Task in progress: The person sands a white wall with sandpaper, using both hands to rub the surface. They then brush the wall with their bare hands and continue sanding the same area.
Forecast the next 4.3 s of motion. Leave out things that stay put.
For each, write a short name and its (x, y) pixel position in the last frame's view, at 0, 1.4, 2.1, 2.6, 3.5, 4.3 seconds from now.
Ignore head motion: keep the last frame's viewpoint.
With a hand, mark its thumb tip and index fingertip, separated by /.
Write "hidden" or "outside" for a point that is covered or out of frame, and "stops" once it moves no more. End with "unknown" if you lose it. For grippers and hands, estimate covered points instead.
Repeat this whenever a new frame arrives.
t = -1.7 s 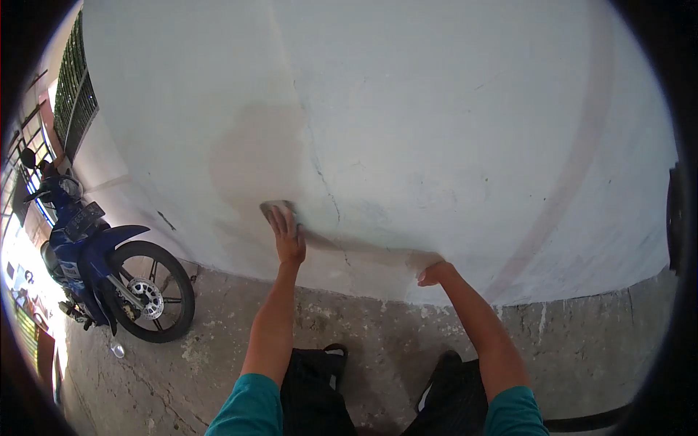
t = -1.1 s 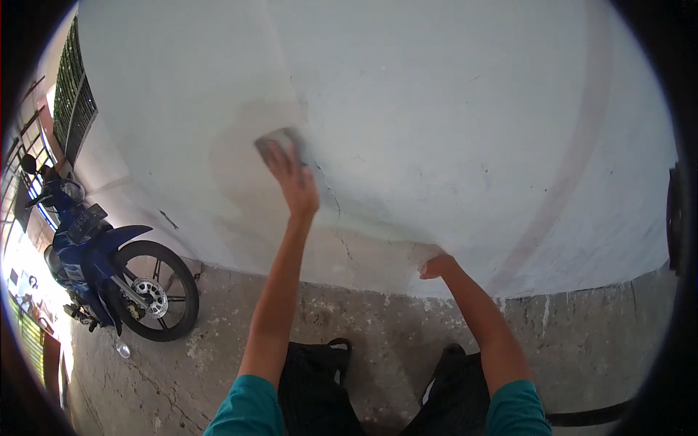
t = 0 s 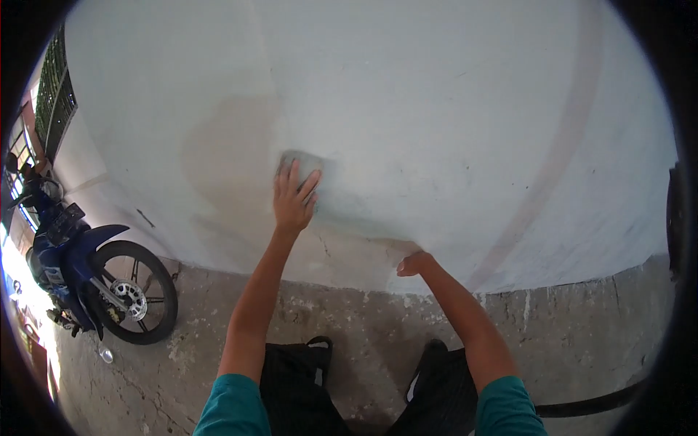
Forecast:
folded gray-brown sandpaper: (301, 170) (231, 203) (278, 206) (230, 196) (234, 207) (243, 208)
left hand: (310, 191)/(310, 168) (254, 205)/(237, 193) (298, 222)/(291, 204) (237, 187)/(224, 196) (248, 206)/(228, 204) (261, 215)/(246, 205)
right hand: (403, 277)/(402, 268) (401, 270)/(390, 254) (400, 269)/(389, 253) (400, 268)/(394, 259) (402, 267)/(392, 255) (401, 269)/(392, 251)

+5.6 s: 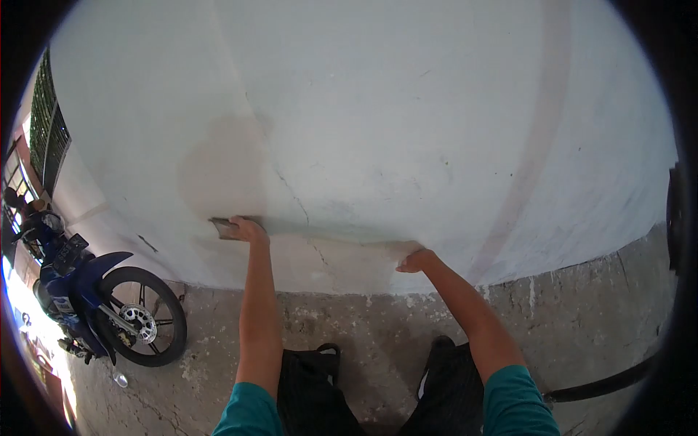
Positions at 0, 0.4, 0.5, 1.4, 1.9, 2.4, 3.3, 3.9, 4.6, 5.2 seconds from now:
folded gray-brown sandpaper: (226, 228) (231, 163) (250, 174) (214, 183) (267, 220) (220, 158) (224, 217) (262, 199) (215, 198) (261, 216)
left hand: (230, 215)/(226, 224) (264, 170)/(235, 160) (281, 182)/(257, 166) (234, 183)/(212, 179) (284, 240)/(283, 222) (251, 165)/(227, 153) (235, 208)/(222, 205) (278, 216)/(277, 198) (227, 194)/(213, 192) (274, 233)/(275, 216)
right hand: (398, 274)/(398, 259) (392, 269)/(392, 253) (394, 271)/(394, 256) (396, 273)/(388, 254) (391, 273)/(385, 251) (392, 272)/(389, 253) (394, 272)/(399, 261) (392, 270)/(391, 253) (393, 272)/(395, 257) (393, 273)/(388, 255)

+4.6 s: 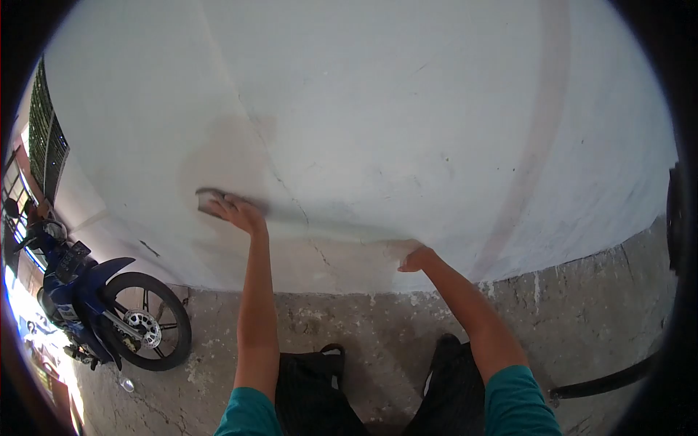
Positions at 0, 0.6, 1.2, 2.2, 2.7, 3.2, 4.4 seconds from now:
folded gray-brown sandpaper: (213, 202) (260, 218) (207, 196) (243, 225) (245, 182) (222, 196) (217, 163)
left hand: (225, 197)/(211, 196) (274, 235)/(275, 218) (221, 191)/(206, 187) (270, 231)/(260, 217) (276, 194)/(259, 173) (254, 201)/(234, 187) (244, 173)/(223, 160)

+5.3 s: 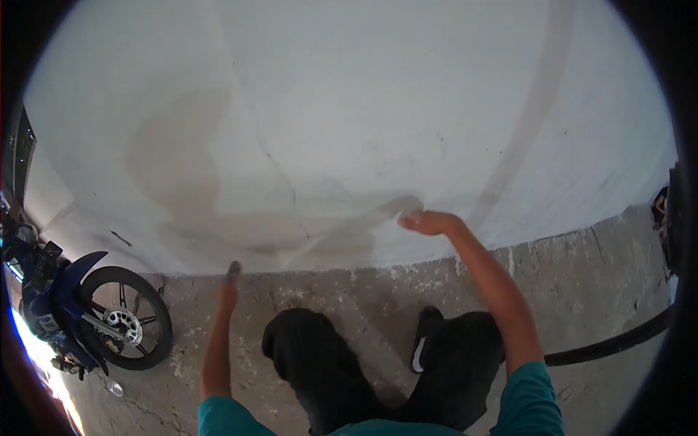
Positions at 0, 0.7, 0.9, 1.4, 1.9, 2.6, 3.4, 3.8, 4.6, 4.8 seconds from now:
folded gray-brown sandpaper: (233, 271) (267, 229) (287, 236) (342, 230) (317, 260) (312, 289) (405, 235) (437, 236) (471, 218) (440, 218)
left hand: (247, 268)/(249, 256) (242, 226)/(260, 223) (272, 255)/(289, 248) (336, 251)/(352, 238) (289, 266)/(303, 258) (279, 274)/(284, 261) (370, 217)/(364, 208) (305, 170)/(288, 144) (282, 192)/(266, 168) (283, 192)/(265, 168)
right hand: (401, 225)/(404, 222) (311, 219)/(283, 220) (290, 268)/(286, 225) (348, 262)/(352, 204) (323, 260)/(326, 229) (328, 271)/(320, 292) (404, 239)/(392, 235) (424, 234)/(441, 224) (475, 210)/(481, 215) (443, 210)/(457, 211)

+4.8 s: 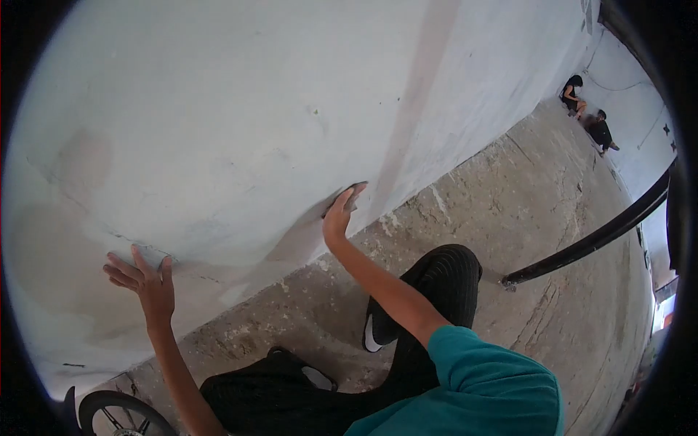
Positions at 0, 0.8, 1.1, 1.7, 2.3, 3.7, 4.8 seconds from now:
folded gray-brown sandpaper: (347, 198) (392, 170) (379, 179) (387, 172) (376, 169) (426, 146) (405, 173)
right hand: (347, 189)/(363, 181) (398, 157)/(407, 160) (380, 176)/(387, 170) (388, 167)/(396, 160) (381, 162)/(393, 154) (442, 132)/(431, 129) (396, 170)/(404, 164)

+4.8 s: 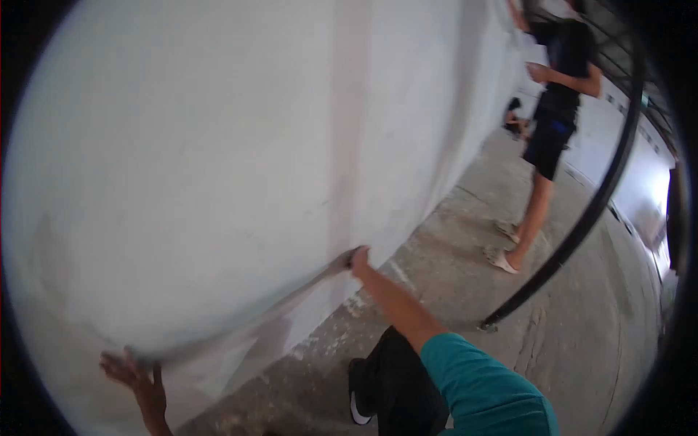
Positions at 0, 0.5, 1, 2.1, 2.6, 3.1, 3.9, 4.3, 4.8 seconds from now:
folded gray-brown sandpaper: (356, 257) (348, 230) (220, 300) (215, 336) (267, 283) (206, 338) (166, 334) (249, 329) (200, 293)
left hand: (149, 366)/(124, 347) (154, 361)/(126, 346) (141, 355)/(105, 348) (120, 383)/(84, 375) (124, 382)/(92, 373) (120, 380)/(88, 371) (119, 390)/(88, 377) (122, 395)/(92, 382) (115, 389)/(82, 379)
right hand: (347, 257)/(354, 249) (350, 221)/(357, 216) (220, 319)/(204, 307) (225, 341)/(208, 338) (267, 294)/(249, 291) (216, 346)/(190, 353) (177, 345)/(153, 348) (255, 345)/(234, 347) (196, 316)/(179, 303)

